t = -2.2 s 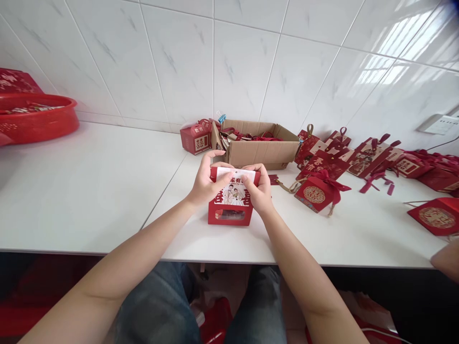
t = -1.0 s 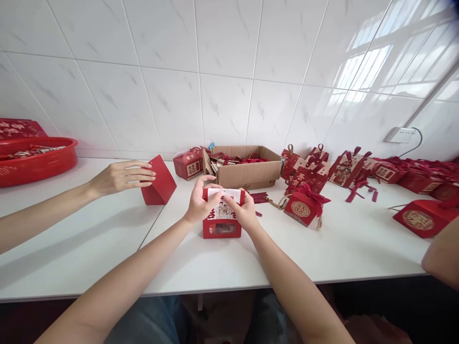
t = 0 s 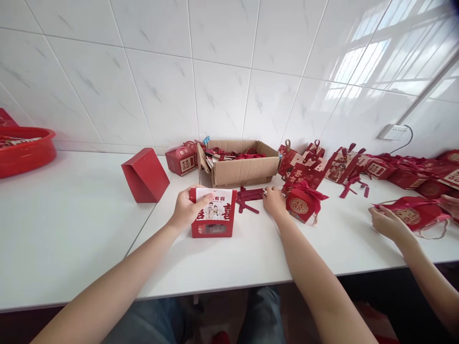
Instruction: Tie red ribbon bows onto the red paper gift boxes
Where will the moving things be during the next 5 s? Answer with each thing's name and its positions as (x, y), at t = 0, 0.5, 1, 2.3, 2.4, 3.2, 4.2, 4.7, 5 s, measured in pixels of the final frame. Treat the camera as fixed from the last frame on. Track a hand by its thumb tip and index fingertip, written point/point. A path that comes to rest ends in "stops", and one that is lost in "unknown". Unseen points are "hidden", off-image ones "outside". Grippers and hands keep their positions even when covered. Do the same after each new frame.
red gift box with window: (213, 217) (214, 216) (214, 217) (214, 218) (214, 218) (214, 222) (203, 194) (215, 206) (212, 208)
white illustrated card: (214, 204) (215, 204) (215, 205) (216, 206) (216, 205) (215, 212) (210, 189) (220, 195) (215, 198)
gold ribbon: (268, 197) (264, 194) (239, 203) (219, 200) (220, 199) (216, 202) (210, 189) (207, 189) (195, 182)
left hand: (214, 196)/(207, 196) (216, 197)/(209, 196) (215, 197)/(208, 197) (219, 199)/(210, 199) (219, 198)/(210, 200) (218, 208)/(214, 206) (222, 207)/(218, 206) (200, 193)/(199, 196) (181, 177)/(176, 172)
right hand: (265, 193)/(263, 190) (262, 195)/(260, 193) (245, 203)/(247, 205) (222, 202)/(220, 201) (222, 200)/(220, 200) (221, 205)/(220, 200) (213, 182)/(221, 192) (228, 181)/(235, 190) (217, 188)/(227, 196)

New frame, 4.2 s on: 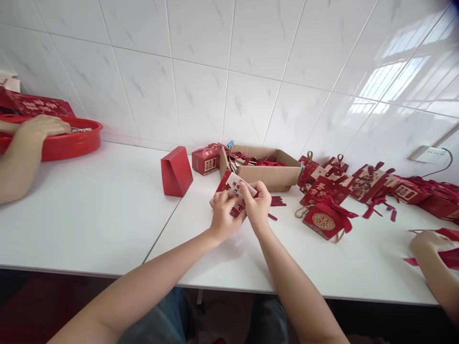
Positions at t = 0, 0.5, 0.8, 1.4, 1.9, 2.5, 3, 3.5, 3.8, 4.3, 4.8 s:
red gift box with window: (231, 194) (242, 207) (241, 208) (221, 219) (223, 223) (227, 223) (227, 222) (234, 216) (235, 217) (235, 198) (236, 197)
white illustrated card: (238, 190) (248, 196) (245, 199) (223, 217) (225, 220) (228, 220) (229, 219) (234, 212) (237, 212) hidden hidden
gold ribbon: (240, 190) (239, 190) (232, 182) (216, 203) (219, 203) (224, 200) (222, 201) (228, 202) (230, 197) (228, 202) (228, 201)
left hand: (246, 208)/(242, 207) (229, 192)/(227, 195) (217, 175)/(212, 170) (230, 193)/(233, 193) (230, 209)/(233, 207) (233, 204)/(238, 203) (230, 203)/(235, 207) (236, 205)/(238, 200) (238, 205)/(239, 200) (237, 206)/(236, 202) (238, 206)/(232, 195)
right hand: (243, 183)/(248, 194) (257, 184)/(262, 194) (248, 190)/(256, 199) (230, 218)/(231, 220) (231, 218)/(236, 220) (235, 215)/(239, 219) (234, 216)/(239, 221) (239, 207)/(245, 211) (240, 205)/(245, 198) (239, 205)/(239, 201) (240, 205)/(234, 202)

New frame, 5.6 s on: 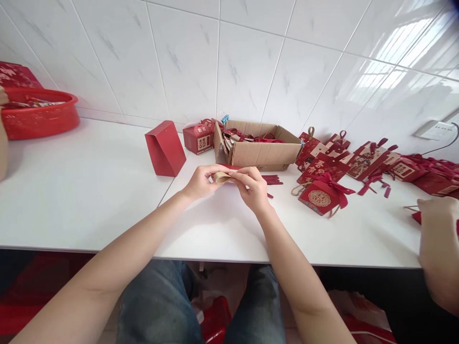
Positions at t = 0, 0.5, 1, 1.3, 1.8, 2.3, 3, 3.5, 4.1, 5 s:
red gift box with window: (229, 174) (231, 174) (232, 171) (233, 170) (232, 171) (233, 173) (231, 173) (230, 175) (295, 214) (318, 180)
white illustrated card: hidden hidden hidden hidden hidden (229, 177) (229, 176) (227, 177) (305, 202) (324, 173)
gold ribbon: (222, 178) (223, 178) (223, 180) (224, 181) (232, 186) (233, 188) (232, 192) (233, 189) (334, 180) (338, 157)
left hand: (231, 180)/(232, 174) (231, 179)/(231, 176) (230, 184)/(234, 178) (228, 181)/(231, 180) (230, 182)/(231, 184) (233, 185)/(232, 185) (235, 190)/(228, 191) (236, 188)/(231, 182) (236, 195)/(227, 168) (236, 193)/(230, 169)
right hand: (236, 178)/(228, 176) (236, 179)/(240, 182) (234, 182)/(236, 182) (235, 181)/(235, 184) (231, 186)/(228, 183) (235, 183)/(231, 184) (234, 188)/(231, 185) (238, 184)/(229, 185) (318, 187)/(324, 186) (313, 191)/(328, 183)

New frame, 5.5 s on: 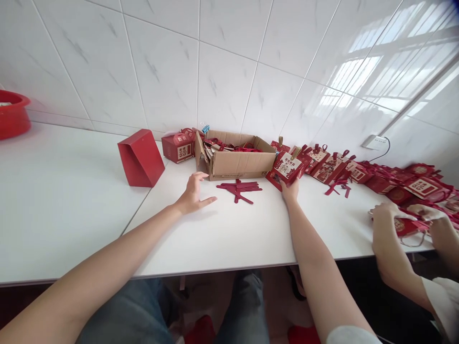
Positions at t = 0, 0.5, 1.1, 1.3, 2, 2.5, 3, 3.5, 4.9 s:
red gift box with window: (285, 171) (284, 167) (281, 167) (280, 167) (280, 166) (280, 166) (276, 161) stops
white illustrated card: (288, 166) (286, 162) (284, 162) (283, 163) (283, 164) (283, 162) (277, 157) stops
gold ribbon: (296, 152) (293, 150) (291, 150) (291, 151) (290, 151) (290, 150) (283, 146) stops
open cardboard box: (235, 156) (235, 156) (234, 155) (232, 155) (228, 157) (229, 159) (226, 159) stops
left hand: (215, 199)/(208, 176) (214, 196)/(207, 175) (215, 158)/(217, 151) (205, 157)/(207, 150) (197, 162)/(200, 153) (199, 163)/(189, 146) (196, 172)/(178, 160) (201, 175)/(184, 157) (196, 173)/(184, 159)
right hand: (281, 180)/(294, 173) (277, 175)/(292, 173) (270, 183)/(271, 175) (271, 182)/(273, 174) (272, 180)/(273, 174) (282, 180)/(288, 177) (275, 176)/(279, 169) (221, 136)/(216, 131) (215, 135)/(216, 135)

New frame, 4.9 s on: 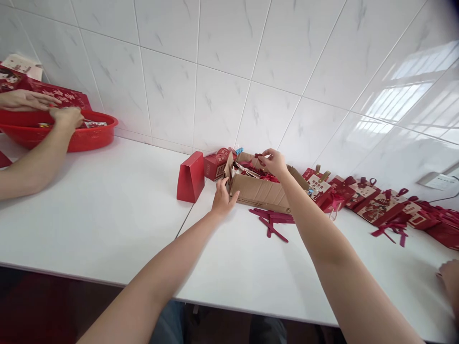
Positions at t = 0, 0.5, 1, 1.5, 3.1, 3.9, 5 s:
plain red gift box: (191, 178) (191, 178) (191, 178) (191, 178) (195, 173) (260, 221) (266, 229)
red ribbon: (261, 157) (273, 212) (263, 220) (263, 225) (265, 224) (278, 224) (278, 222)
left hand: (237, 192)/(228, 178) (259, 213)/(260, 212) (265, 227)/(263, 221) (263, 225)/(263, 224) (197, 176)/(183, 171) (258, 211)/(252, 197) (258, 190)/(257, 193)
right hand: (259, 159)/(260, 159) (280, 221)/(272, 223) (271, 229)/(261, 231) (266, 227)/(263, 226) (265, 223)/(264, 226) (276, 225)/(274, 225) (278, 223)/(277, 224)

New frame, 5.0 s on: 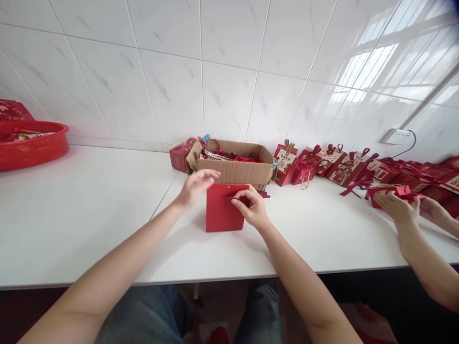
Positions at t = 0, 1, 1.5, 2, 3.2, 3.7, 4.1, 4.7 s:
white illustrated card: hidden hidden (223, 146) (224, 154) (229, 198) (227, 199) (229, 201) (229, 205)
red ribbon: (235, 198) (238, 198) (237, 199) (239, 199) (254, 203) (236, 197) (234, 196) (231, 198)
left hand: (211, 172)/(214, 175) (225, 155)/(223, 153) (223, 145)/(219, 146) (212, 161)/(211, 158) (224, 189)/(222, 185) (222, 189)/(221, 188) (225, 191)/(220, 192) (226, 197)/(223, 198)
right hand: (234, 199)/(236, 200) (235, 199)/(237, 200) (236, 199)/(237, 201) (235, 200)/(236, 201) (257, 203)/(257, 204) (237, 198)/(238, 198) (235, 196)/(236, 198) (235, 200)/(235, 201)

